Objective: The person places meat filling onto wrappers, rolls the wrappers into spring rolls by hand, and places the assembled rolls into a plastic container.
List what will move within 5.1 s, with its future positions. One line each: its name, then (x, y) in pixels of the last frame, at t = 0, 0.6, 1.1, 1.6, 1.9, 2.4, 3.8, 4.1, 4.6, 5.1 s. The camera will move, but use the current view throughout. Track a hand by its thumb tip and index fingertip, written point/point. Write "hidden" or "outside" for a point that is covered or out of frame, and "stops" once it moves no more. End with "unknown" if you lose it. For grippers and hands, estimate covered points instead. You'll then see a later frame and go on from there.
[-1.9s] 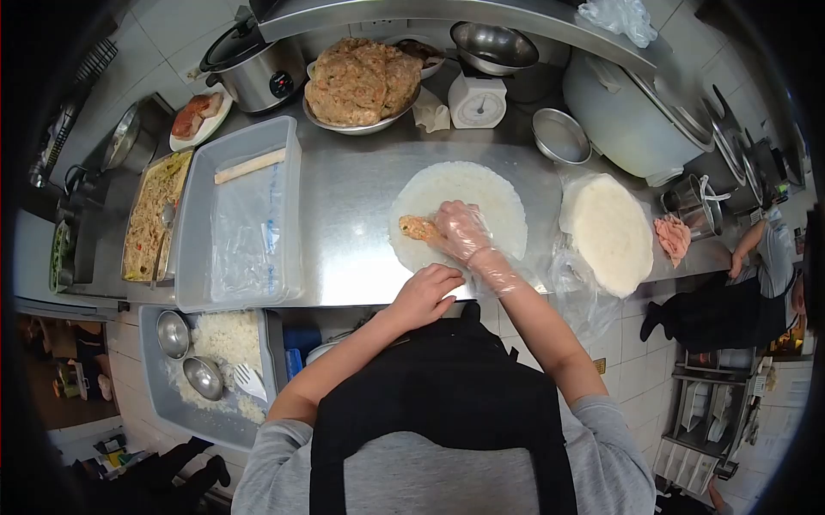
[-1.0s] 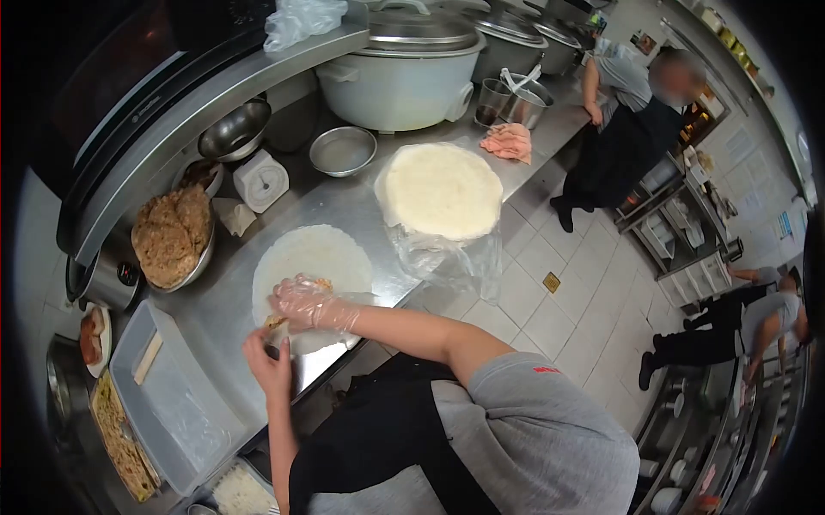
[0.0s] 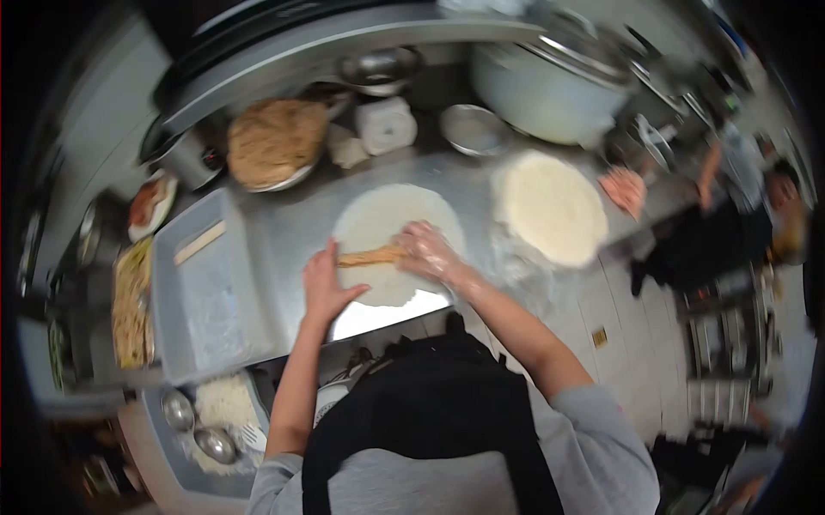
right hand: (397, 264)/(398, 244) (405, 251)/(403, 234) (417, 261)/(409, 240) (412, 253)/(406, 238) (420, 253)/(416, 229) (415, 261)/(405, 230) (438, 254)/(432, 233) (441, 249)/(432, 232) (438, 252)/(438, 229) (377, 266)/(374, 252)

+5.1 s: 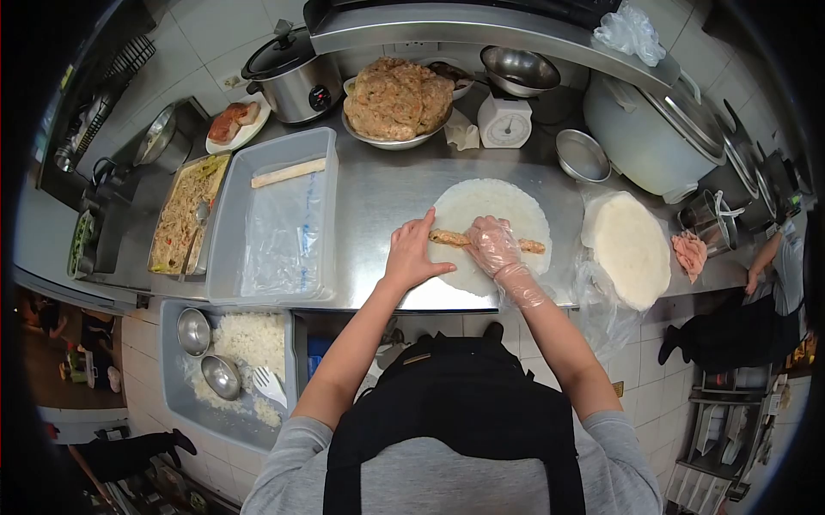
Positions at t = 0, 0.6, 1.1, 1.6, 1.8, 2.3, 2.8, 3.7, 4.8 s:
round white spring roll wrapper: (490, 232) (490, 232) (490, 232) (490, 232) (490, 232) (490, 232) (490, 232) (489, 206) (486, 210)
left hand: (451, 270)/(430, 209) (438, 269)/(421, 201) (438, 268)/(420, 200) (438, 268)/(420, 201) (438, 269)/(419, 201) (438, 268)/(421, 202) (484, 301)/(487, 283) (493, 241)/(505, 215) (514, 244)/(516, 226)
right hand: (469, 250)/(470, 236) (438, 244)/(441, 234) (502, 252)/(505, 240) (442, 251)/(443, 234) (440, 241)/(438, 237) (519, 252)/(520, 237) (536, 260)/(533, 229) (533, 215)/(535, 214) (512, 191)/(512, 194)

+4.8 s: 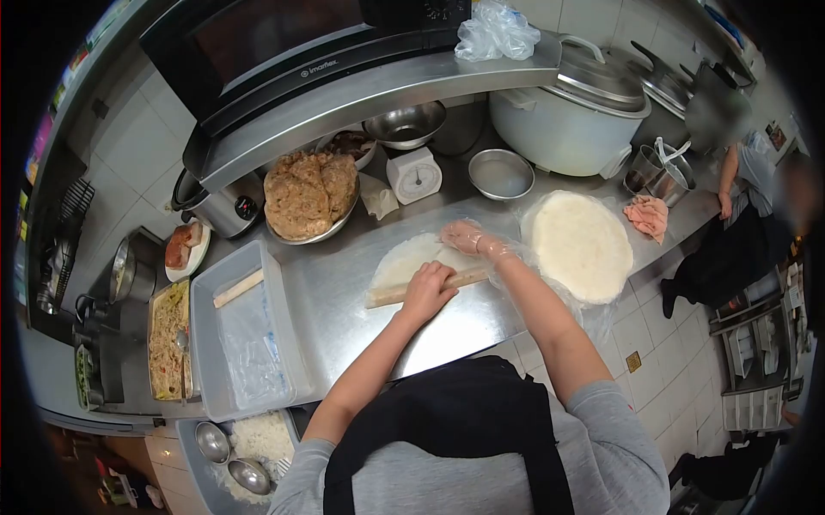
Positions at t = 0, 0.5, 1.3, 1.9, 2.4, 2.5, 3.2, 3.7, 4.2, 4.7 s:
left hand: (455, 293)/(451, 275) (481, 289)/(474, 272) (450, 295)/(446, 281) (408, 306)/(406, 287) (406, 310)/(402, 296) (415, 306)/(411, 292) (433, 303)/(424, 289) (460, 295)/(451, 283) (488, 287)/(479, 274) (443, 301)/(428, 291)
right hand: (441, 238)/(444, 240) (438, 241)/(439, 239) (442, 248)/(440, 242) (403, 263)/(401, 254) (405, 265)/(400, 257) (407, 265)/(402, 260) (417, 257)/(416, 253) (432, 249)/(426, 249) (434, 253)/(424, 247) (429, 253)/(431, 254)

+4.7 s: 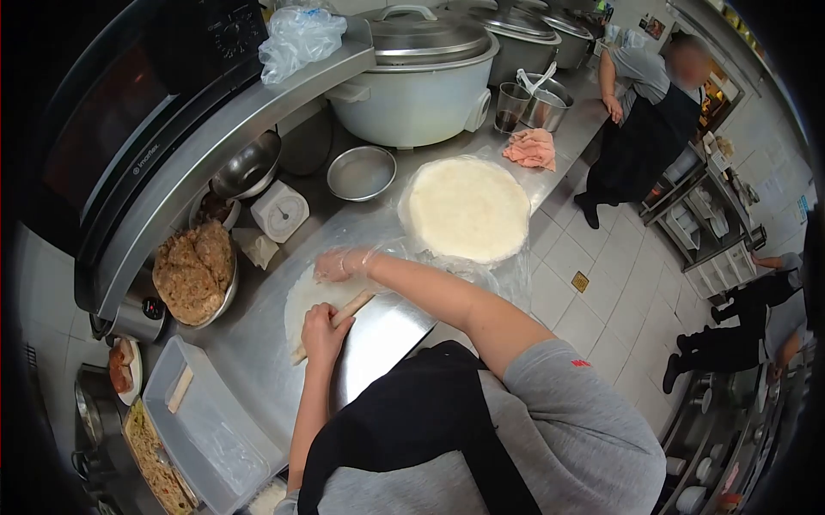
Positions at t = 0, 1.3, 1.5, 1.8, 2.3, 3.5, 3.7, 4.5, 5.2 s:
left hand: (352, 321)/(334, 319) (335, 340)/(320, 333) (339, 340)/(325, 333) (348, 330)/(332, 323) (363, 317)/(346, 311) (382, 296)/(367, 293) (332, 346)/(315, 341) (337, 348)/(322, 341) (342, 347)/(327, 342)
right hand: (322, 280)/(326, 279) (321, 283)/(324, 276) (324, 277)/(322, 273) (324, 278)/(319, 275) (324, 280)/(322, 279) (325, 282)/(320, 281) (323, 280)/(320, 281) (324, 284)/(318, 279) (372, 312)/(363, 298)

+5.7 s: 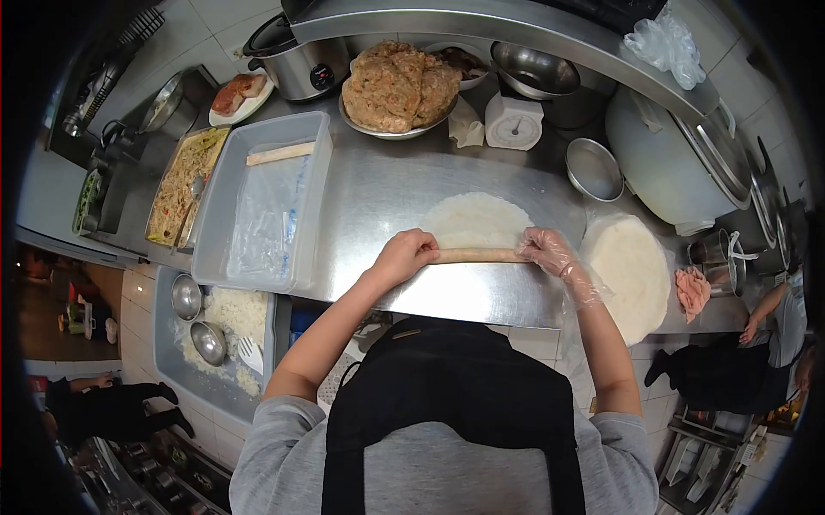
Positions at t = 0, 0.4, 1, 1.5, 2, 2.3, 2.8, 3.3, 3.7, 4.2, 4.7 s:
round white spring roll wrapper: (478, 238) (472, 235) (472, 222) (475, 228) (477, 234) (477, 233) (474, 234) (474, 235) (474, 236) (470, 235) (467, 234)
left hand: (433, 261)/(433, 248) (479, 290)/(490, 252) (471, 261)/(483, 233) (455, 245)/(480, 235) (472, 281)/(482, 242) (471, 283)/(482, 243) (471, 290)/(476, 244) unknown
right hand: (519, 255)/(524, 250) (523, 247)/(529, 246) (505, 234)/(502, 231) (500, 257)/(503, 243) (564, 189)/(568, 187) (581, 179)/(593, 165) (514, 231)/(526, 225) (503, 227)/(516, 220) (584, 176)/(598, 168) (482, 213)/(495, 204) (505, 242)/(517, 229)

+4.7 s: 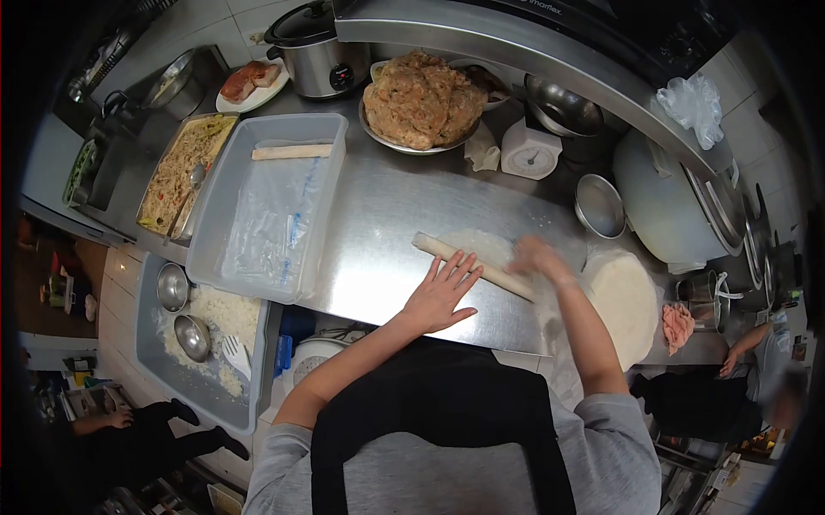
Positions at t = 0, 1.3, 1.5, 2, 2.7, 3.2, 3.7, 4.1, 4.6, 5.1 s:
right hand: (509, 268)/(520, 256) (545, 234)/(556, 227) (593, 212)/(607, 208) (464, 232)/(481, 225) (461, 245)/(475, 222) (480, 228)/(497, 218) (598, 210)/(610, 216) (593, 207)/(607, 208) (537, 218)/(550, 221) (467, 249)/(480, 231)

